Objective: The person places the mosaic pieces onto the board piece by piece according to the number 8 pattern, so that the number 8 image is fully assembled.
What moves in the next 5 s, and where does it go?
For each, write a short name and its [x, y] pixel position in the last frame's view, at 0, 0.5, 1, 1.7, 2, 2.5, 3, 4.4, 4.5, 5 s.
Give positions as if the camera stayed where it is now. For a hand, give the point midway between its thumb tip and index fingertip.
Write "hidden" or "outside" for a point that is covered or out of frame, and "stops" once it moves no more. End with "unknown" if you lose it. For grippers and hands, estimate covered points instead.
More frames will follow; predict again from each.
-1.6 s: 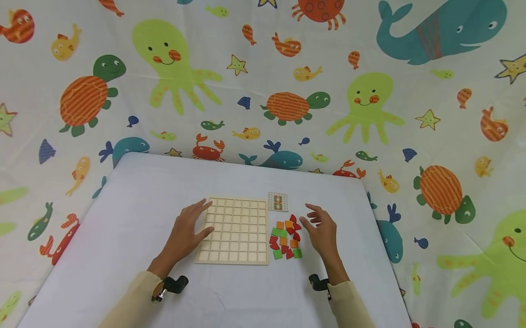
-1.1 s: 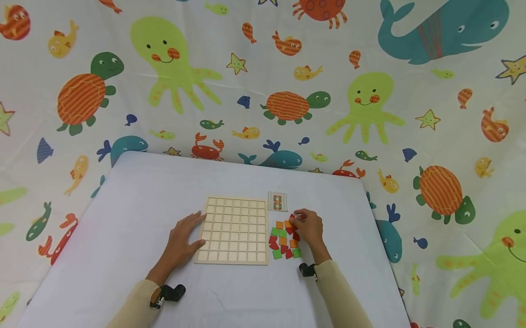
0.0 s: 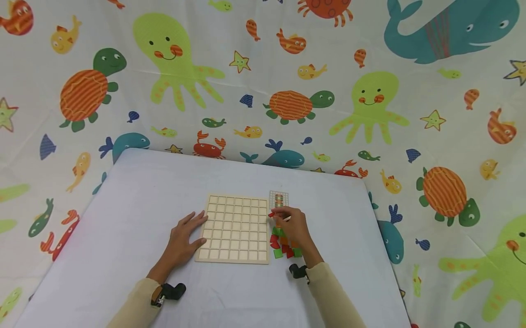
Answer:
red quarter-circle tile: [271, 215] [252, 212] [236, 210] [229, 209] stops
orange square tile: [280, 224] [280, 224] [280, 224] [280, 224] [280, 224] [280, 224] [280, 224] [252, 210] [249, 209] [239, 209]
right hand: [268, 214] [248, 214] [233, 210] [224, 208] [223, 209] [249, 210] [276, 222] [248, 208] [244, 207] [234, 207]

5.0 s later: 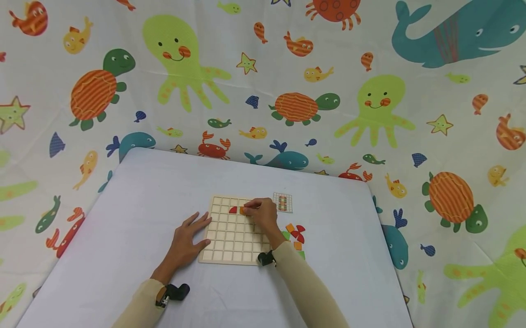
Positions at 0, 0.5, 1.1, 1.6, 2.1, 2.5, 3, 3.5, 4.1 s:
red quarter-circle tile: [301, 228] [301, 228] [301, 228] [301, 227] [300, 227] [300, 227] [279, 216] [252, 212] [249, 210]
right hand: [239, 208] [237, 209] [249, 208] [283, 216] [297, 228] [295, 226] [274, 216] [249, 212] [245, 211]

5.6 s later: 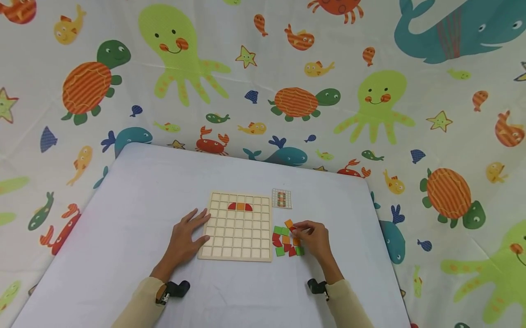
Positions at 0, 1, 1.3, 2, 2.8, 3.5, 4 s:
green square tile: [284, 231] [284, 231] [281, 230] [253, 217] [230, 214] stops
right hand: [289, 230] [279, 233] [278, 230] [249, 217] [226, 213] [228, 213] [257, 213]

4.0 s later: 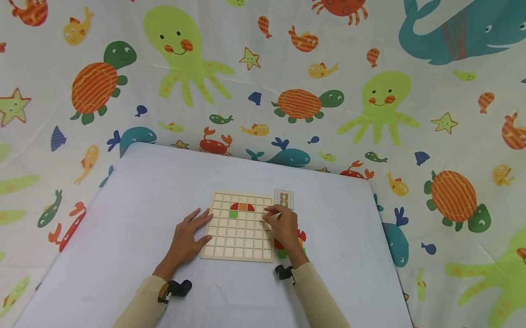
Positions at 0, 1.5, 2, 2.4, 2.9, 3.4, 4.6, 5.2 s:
green square tile: hidden [278, 229] [261, 219] [250, 216] stops
red quarter-circle tile: [278, 238] [278, 238] hidden hidden hidden hidden [279, 236] [251, 224]
right hand: [259, 213] [275, 229] [258, 218] [247, 214] [246, 214] [265, 217] [274, 236] [248, 224]

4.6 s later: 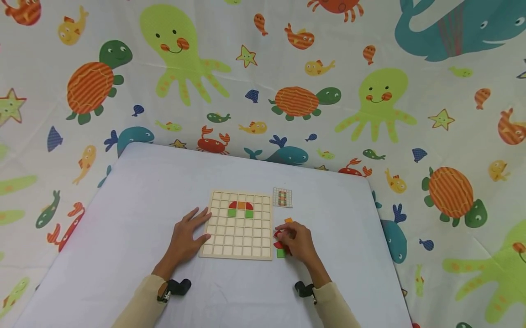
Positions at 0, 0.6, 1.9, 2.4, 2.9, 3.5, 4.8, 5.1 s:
red quarter-circle tile: [278, 234] [250, 222] [231, 221] stops
orange square tile: [288, 220] [288, 220] [288, 220] [288, 220] [288, 220] [289, 221] [245, 221] [239, 221]
right hand: [273, 234] [246, 223] [235, 218] [272, 221] [295, 226] [285, 222] [244, 221] [238, 221]

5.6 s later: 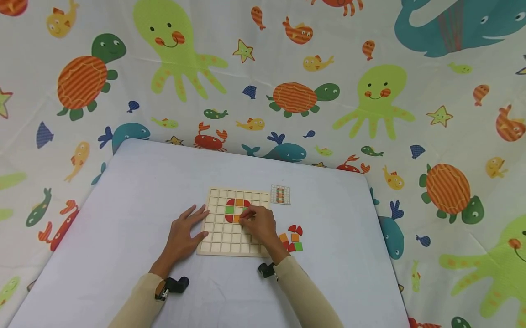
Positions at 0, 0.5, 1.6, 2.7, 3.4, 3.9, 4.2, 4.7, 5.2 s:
red quarter-circle tile: [299, 231] hidden [299, 230] [254, 220] [246, 219] stops
right hand: [236, 219] [262, 218] [295, 230] [251, 220] [243, 218] [245, 216] [257, 216] [282, 221] [288, 229]

